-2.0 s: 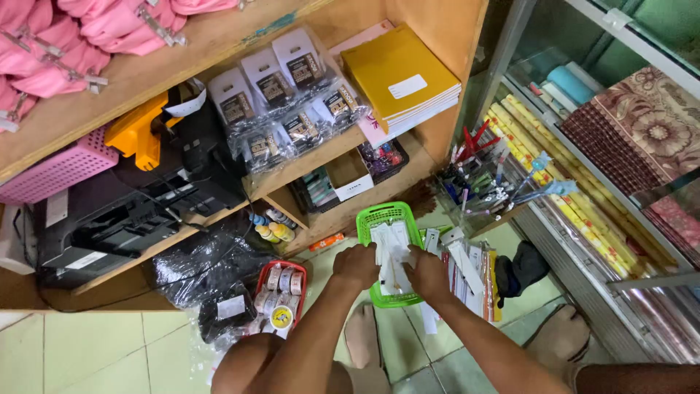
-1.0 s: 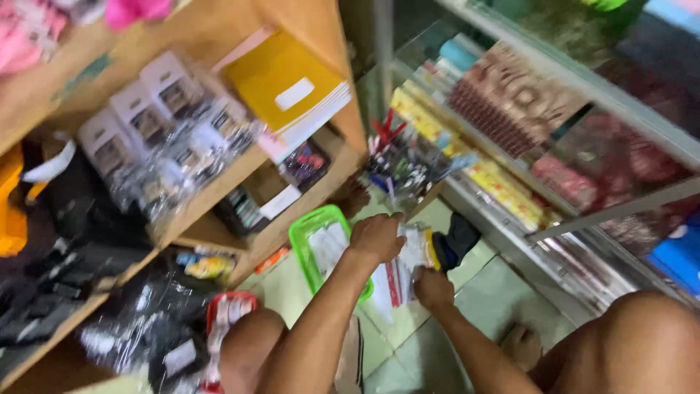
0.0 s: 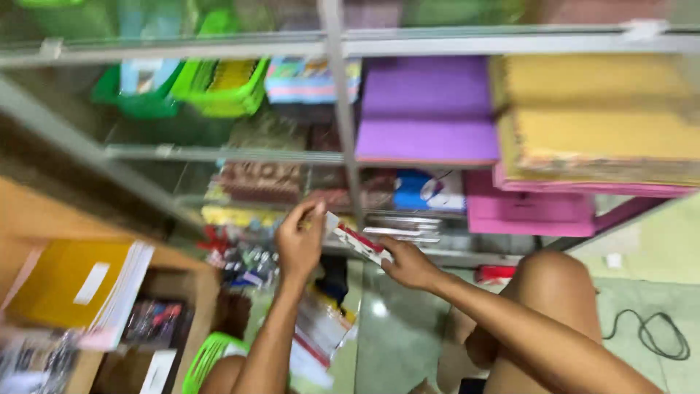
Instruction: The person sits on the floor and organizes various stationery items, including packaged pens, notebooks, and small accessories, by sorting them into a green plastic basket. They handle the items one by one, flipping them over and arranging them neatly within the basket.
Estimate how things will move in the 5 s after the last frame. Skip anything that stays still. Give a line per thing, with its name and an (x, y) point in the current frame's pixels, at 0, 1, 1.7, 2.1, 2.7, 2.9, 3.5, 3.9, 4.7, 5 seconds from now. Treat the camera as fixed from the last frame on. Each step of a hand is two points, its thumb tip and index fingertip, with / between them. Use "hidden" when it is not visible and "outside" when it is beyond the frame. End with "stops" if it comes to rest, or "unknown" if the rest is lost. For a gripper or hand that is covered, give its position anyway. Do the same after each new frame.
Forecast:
small clear packet with white hang card: (357, 240) (413, 220) (462, 226) (476, 227) (425, 226) (413, 228) (344, 273) (289, 258) (156, 299) (151, 317)
left hand: (320, 207)/(320, 202) (407, 200)/(414, 198) (459, 219)/(462, 212) (475, 230)/(482, 225) (429, 219)/(437, 216) (421, 221)/(426, 221) (357, 252)/(346, 257) (284, 267)/(283, 253) (156, 314)/(150, 304) (158, 326)/(158, 319)
right hand: (383, 262)/(377, 248) (410, 251)/(400, 241) (447, 253)/(453, 233) (457, 252)/(467, 232) (430, 258)/(433, 250) (413, 264)/(415, 261) (356, 303)/(360, 250) (331, 271)/(315, 266) (196, 304)/(193, 305) (192, 333)/(188, 327)

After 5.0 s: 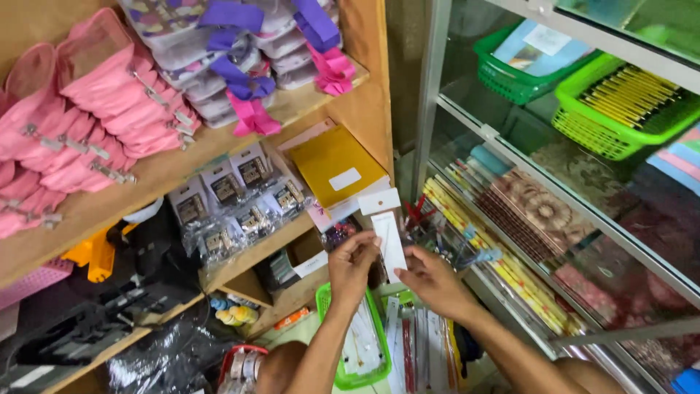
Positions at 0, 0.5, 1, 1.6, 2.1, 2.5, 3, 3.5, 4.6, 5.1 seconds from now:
small clear packet with white hang card: (386, 235) (394, 263) (422, 289) (411, 266) (427, 279) (432, 282) (423, 280) (371, 265) (349, 313) (351, 312)
stack of white jewelry packets: (362, 341) (362, 341) (362, 341) (362, 341) (362, 341) (362, 341) (362, 341) (362, 341) (359, 304) (360, 304)
left hand: (377, 243)/(377, 237) (384, 263)/(384, 255) (423, 284)/(423, 275) (400, 257)/(399, 254) (417, 271)/(418, 266) (421, 273)/(420, 268) (413, 270)/(416, 262) (365, 279)/(368, 274) (344, 318)/(335, 307) (344, 319)/(332, 305)
right hand: (394, 272)/(393, 264) (413, 249)/(404, 244) (457, 261)/(455, 261) (434, 291)/(428, 291) (433, 281)/(431, 273) (431, 278)/(425, 273) (428, 272)/(420, 265) (382, 295)/(382, 285) (365, 338)/(361, 320) (374, 321)/(372, 306)

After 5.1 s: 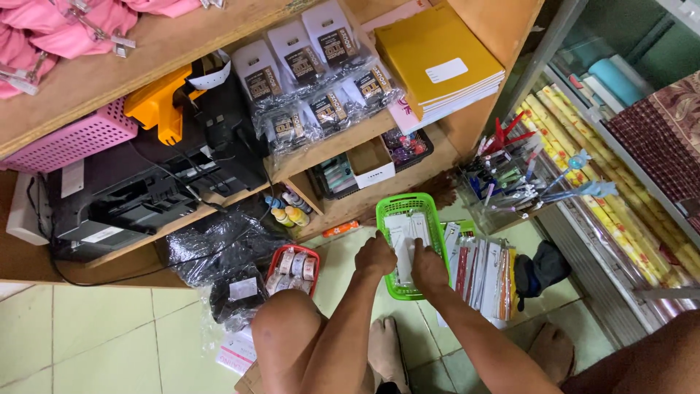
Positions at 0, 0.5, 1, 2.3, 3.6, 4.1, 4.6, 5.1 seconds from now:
bundle of white necklace cards in plastic sleeves: (489, 279) (489, 279) (489, 279) (485, 254) (485, 269) (510, 251) (541, 247) (497, 215)
stack of white jewelry packets: (415, 238) (415, 244) (417, 235) (439, 262) stops
left hand: (392, 252)/(378, 237) (389, 259)/(377, 232) (390, 257)/(378, 231) (466, 224)/(462, 214) (473, 242)/(466, 231) (488, 233)/(475, 224) (528, 229)/(515, 204) (484, 188)/(498, 193)
right hand: (420, 259)/(419, 244) (431, 263)/(434, 245) (419, 267)/(416, 249) (477, 255)/(487, 268) (491, 281)/(504, 272) (510, 255)/(508, 247) (533, 257)/(522, 228) (517, 284)/(523, 225)

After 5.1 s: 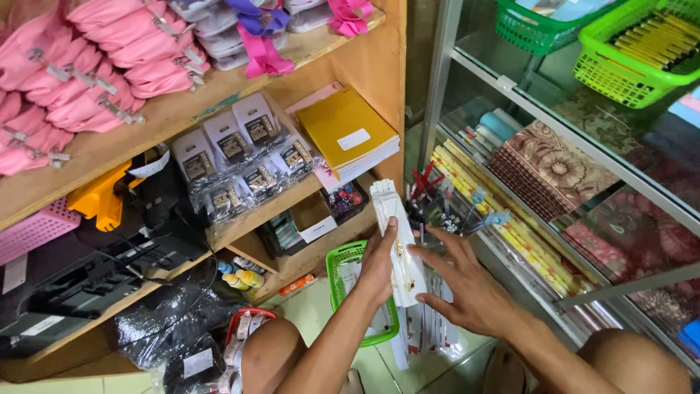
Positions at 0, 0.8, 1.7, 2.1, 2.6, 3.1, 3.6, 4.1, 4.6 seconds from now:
bundle of white necklace cards in plastic sleeves: (398, 243) (414, 262) (402, 246) (402, 246) (400, 243) (400, 244) (424, 270) (394, 246) (391, 245)
left hand: (391, 221)/(408, 223) (415, 237)/(432, 241) (397, 227)/(409, 222) (399, 228)/(411, 225) (397, 228)/(407, 220) (398, 227)/(407, 221) (418, 247)/(444, 253) (384, 223)/(398, 219) (388, 225)/(394, 221)
right hand: (421, 299)/(412, 248) (522, 206)/(524, 194) (429, 309)/(410, 272) (437, 307)/(423, 281) (443, 270)/(456, 278) (434, 288)/(430, 256) (558, 182)/(534, 172) (424, 304)/(407, 255) (432, 294)/(423, 282)

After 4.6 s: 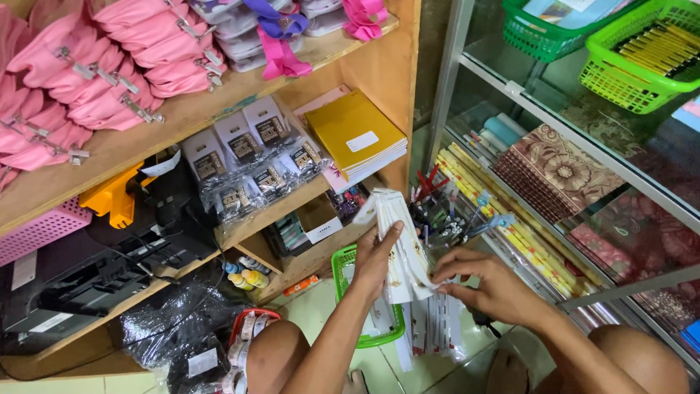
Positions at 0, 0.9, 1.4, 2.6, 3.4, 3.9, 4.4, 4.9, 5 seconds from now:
bundle of white necklace cards in plastic sleeves: (401, 245) (420, 260) (407, 250) (413, 247) (438, 273) (419, 253) (423, 262) (420, 266) (409, 265)
left hand: (399, 226)/(404, 222) (414, 239)/(433, 239) (407, 235)/(411, 229) (409, 228)/(405, 210) (435, 241)/(456, 245) (412, 230)/(420, 218) (414, 229)/(435, 229) (407, 234)/(432, 234) (393, 229)/(420, 227)
right hand: (442, 295)/(434, 283) (449, 282)/(448, 239) (441, 281)/(433, 250) (440, 270)/(439, 241) (573, 194)/(558, 174) (438, 279)/(446, 278) (522, 234)/(495, 237) (507, 184)/(481, 195) (468, 206)/(459, 217)

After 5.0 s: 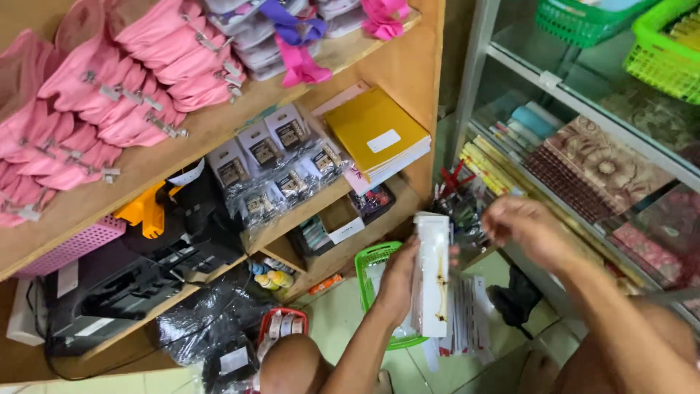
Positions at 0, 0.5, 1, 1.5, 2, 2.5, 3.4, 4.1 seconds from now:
bundle of white necklace cards in plastic sleeves: (433, 275) (408, 268) (402, 247) (440, 222) (421, 207) (414, 218) (433, 210) (436, 222)
left hand: (414, 238)/(443, 234) (400, 242)/(406, 220) (383, 209)/(406, 213) (421, 185)/(445, 179) (407, 181)/(417, 169) (398, 181)/(401, 176) (421, 179)/(421, 166) (422, 180)/(443, 176)
right hand: (494, 211)/(485, 221) (427, 283)/(431, 282) (448, 217)/(443, 232) (458, 206)/(462, 208) (434, 224)/(457, 236) (485, 177)/(475, 189) (457, 220)/(473, 235) (450, 220)/(464, 234)

